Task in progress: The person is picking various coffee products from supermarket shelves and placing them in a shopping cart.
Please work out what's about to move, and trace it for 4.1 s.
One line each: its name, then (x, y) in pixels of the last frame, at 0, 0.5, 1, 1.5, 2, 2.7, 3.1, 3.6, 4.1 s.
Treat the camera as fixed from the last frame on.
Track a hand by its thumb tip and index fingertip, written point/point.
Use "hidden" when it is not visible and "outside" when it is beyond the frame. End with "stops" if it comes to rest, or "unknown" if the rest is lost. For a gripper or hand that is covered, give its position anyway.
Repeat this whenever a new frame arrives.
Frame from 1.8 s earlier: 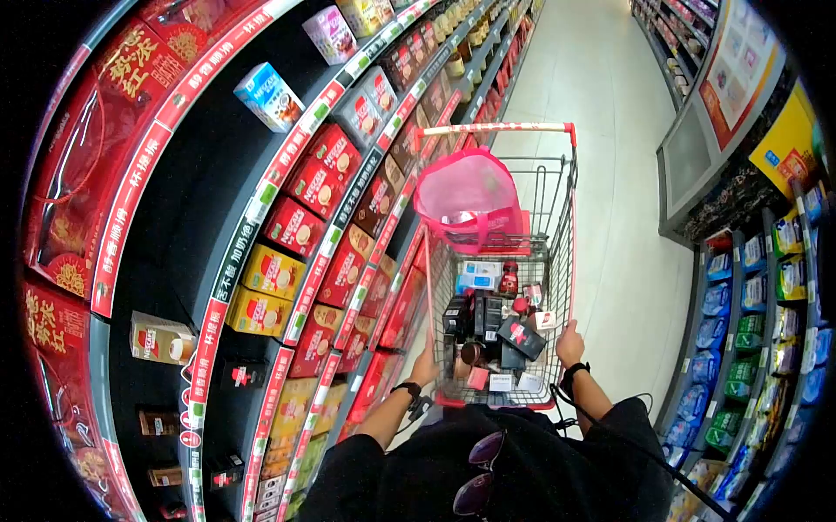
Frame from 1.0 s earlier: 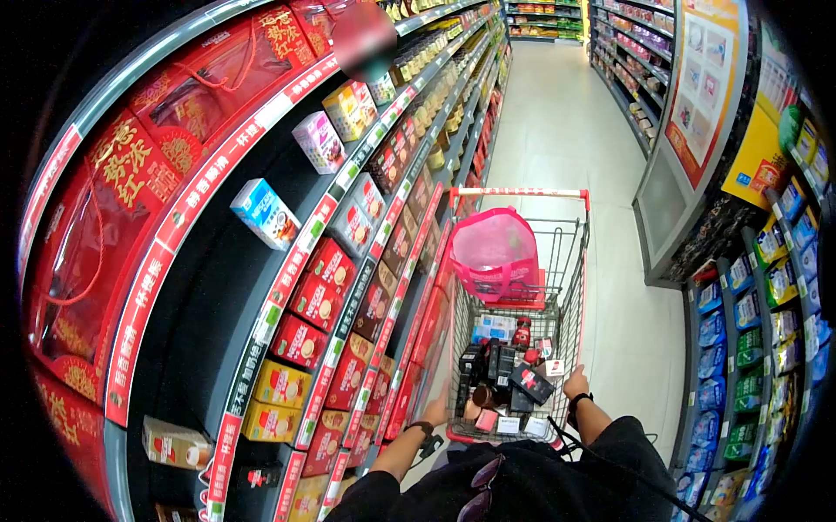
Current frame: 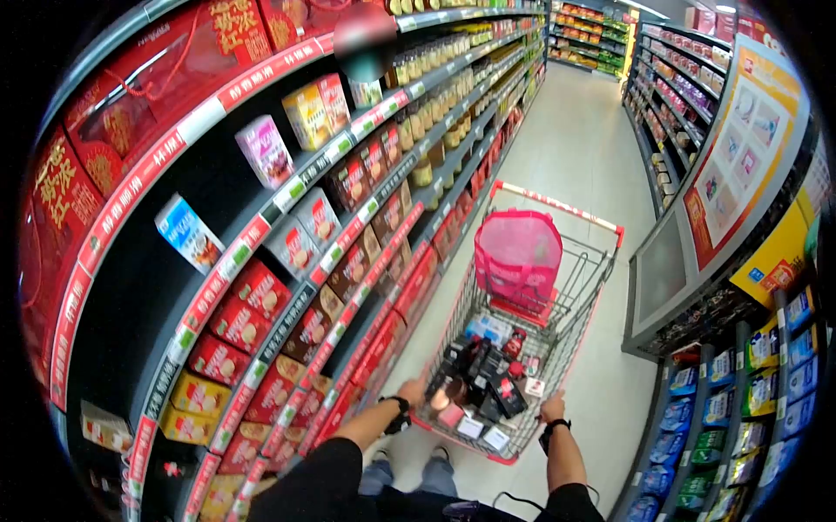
yellow Nescafe box: (188, 427) (188, 427) (188, 427) (186, 424) (199, 437) (224, 467) (301, 474) (452, 440) (528, 357)
yellow Nescafe box: (200, 395) (200, 395) (200, 395) (200, 395) (191, 394) (204, 440) (282, 454) (461, 421) (537, 345)
left hand: (421, 396)/(423, 368) (423, 396)/(429, 360) (290, 426)/(286, 415) (186, 441)/(158, 432) (197, 455)/(179, 445) (208, 483)/(192, 468) (275, 487)/(263, 466) (437, 452)/(445, 429) (476, 392)/(483, 374)
right hand: (543, 403)/(562, 392) (550, 397)/(567, 389) (486, 379)/(486, 358) (211, 426)/(192, 408) (200, 409)/(181, 394) (210, 450)/(198, 435) (278, 468)/(276, 447) (449, 463)/(468, 408) (528, 369)/(547, 340)

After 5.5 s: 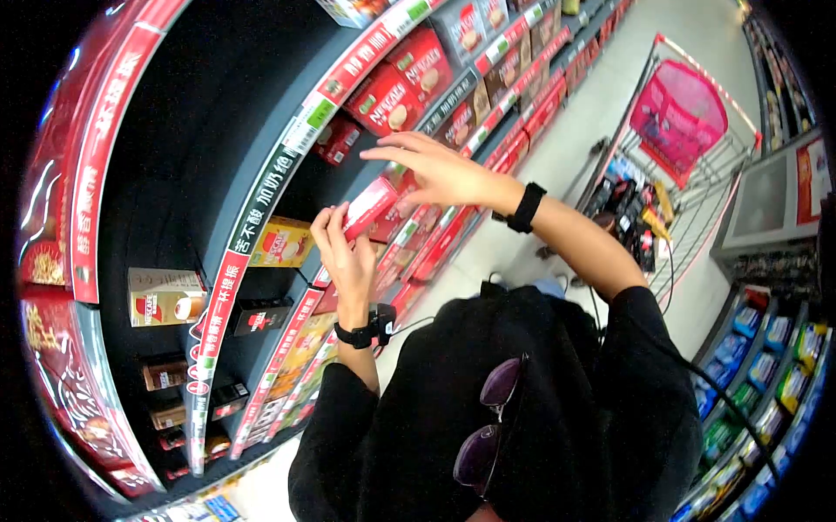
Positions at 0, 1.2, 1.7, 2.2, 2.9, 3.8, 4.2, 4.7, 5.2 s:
red Nescafe 1+2 box: (371, 209) (429, 208) (462, 224) (532, 203) (526, 218) (665, 238) (670, 207) hidden hidden
red Nescafe 1+2 box: (336, 140) (312, 187) (405, 176) (507, 176) (535, 153) (677, 216) (680, 189) hidden hidden
pair of red Nescafe boxes: (387, 104) (387, 104) (387, 104) (387, 104) (374, 145) (649, 213) (654, 185) hidden hidden
left hand: (359, 231)/(346, 202) (348, 201)/(290, 194) (440, 236)/(379, 185) (408, 160)/(371, 136) (392, 167)/(346, 141) (662, 200)/(645, 192) (665, 172)/(652, 164) (620, 168)/(620, 158) (425, 87)/(381, 56)
right hand: (405, 200)/(372, 152) (430, 204)/(419, 170) (465, 193)/(453, 175) (558, 176)/(536, 171) (557, 204)/(545, 167) (693, 227)/(678, 221) (695, 205)/(678, 197) (657, 179)/(649, 178) (516, 119)/(506, 108)

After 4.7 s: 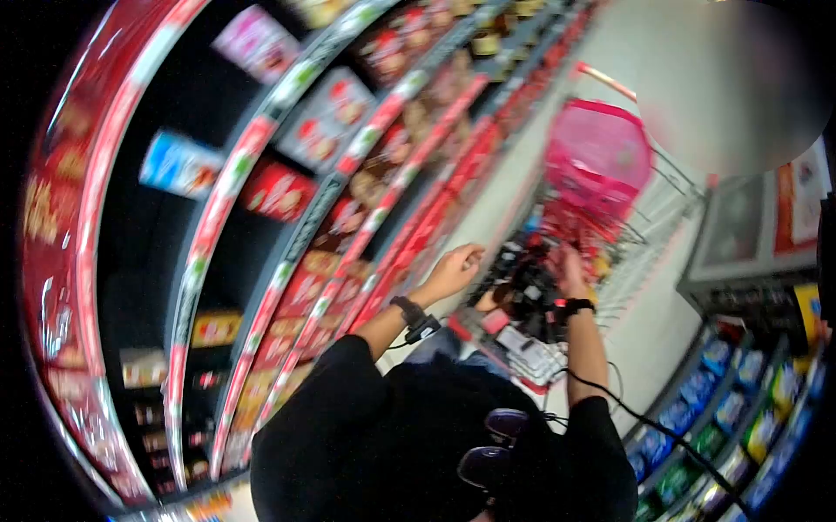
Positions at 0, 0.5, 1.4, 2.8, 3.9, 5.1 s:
shopping cart with red trim: (575, 248) (575, 248) (575, 248) (575, 248) (618, 177) (617, 133)
red Nescafe 1+2 box: (278, 192) (278, 192) (278, 201) (529, 311) (587, 157) hidden
bunch of silver Nescafe boxes: (311, 140) (311, 140) (311, 140) (311, 140) (311, 140) (364, 177)
left hand: (475, 263)/(480, 249) (265, 230)/(226, 215) (278, 210)/(246, 202) (471, 309)/(482, 287) (488, 198)/(496, 185) (364, 195)/(327, 149)
right hand: (563, 245)/(554, 245) (333, 249)/(328, 237) (335, 258)/(331, 248) (539, 305)/(544, 297) (534, 260)/(541, 245) (548, 182)/(555, 157)

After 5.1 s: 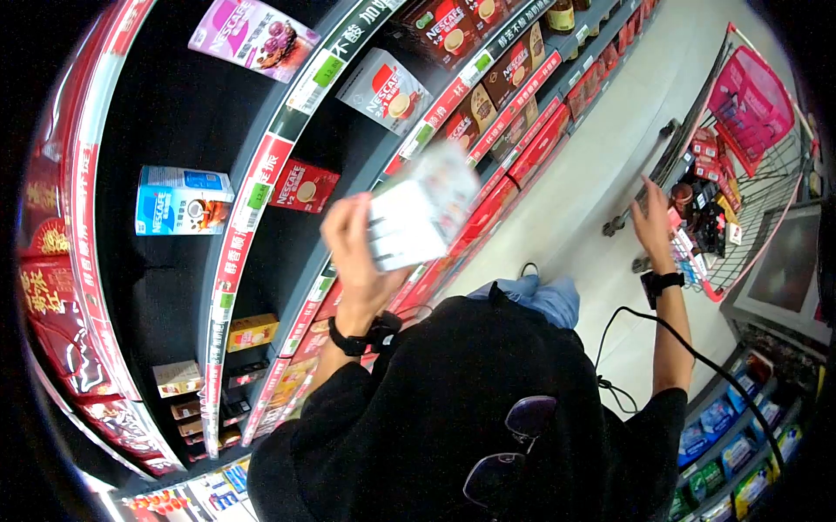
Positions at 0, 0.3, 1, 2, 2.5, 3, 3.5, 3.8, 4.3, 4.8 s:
shopping cart with red trim: (725, 183) (725, 183) (757, 159) (741, 143) stops
bunch of silver Nescafe boxes: (421, 211) (571, 213) (755, 206) (747, 184) stops
dark brown Nescafe box: (443, 31) (443, 31) (443, 31) (443, 31) (443, 31) (447, 26) (451, 35) (504, 53) (701, 111) (737, 163)
dark brown Nescafe box: outside outside outside outside outside outside outside outside (737, 132) (742, 164)
dark brown Nescafe box: outside outside outside outside outside outside outside outside (757, 158) (750, 184)
left hand: (420, 237)/(366, 188) (566, 247)/(552, 167) (671, 195)/(664, 164) (625, 88)/(620, 72) (471, 19)/outside (463, 17)/(439, 1) (458, 26)/outside (507, 35)/outside (704, 101)/(706, 73) (745, 161)/(746, 141)
right hand: (634, 206)/(647, 178) (585, 265)/(603, 175) (761, 199)/(759, 200) (700, 105)/(691, 89) outside outside outside outside (762, 145)/(773, 137) (755, 181)/(763, 173)

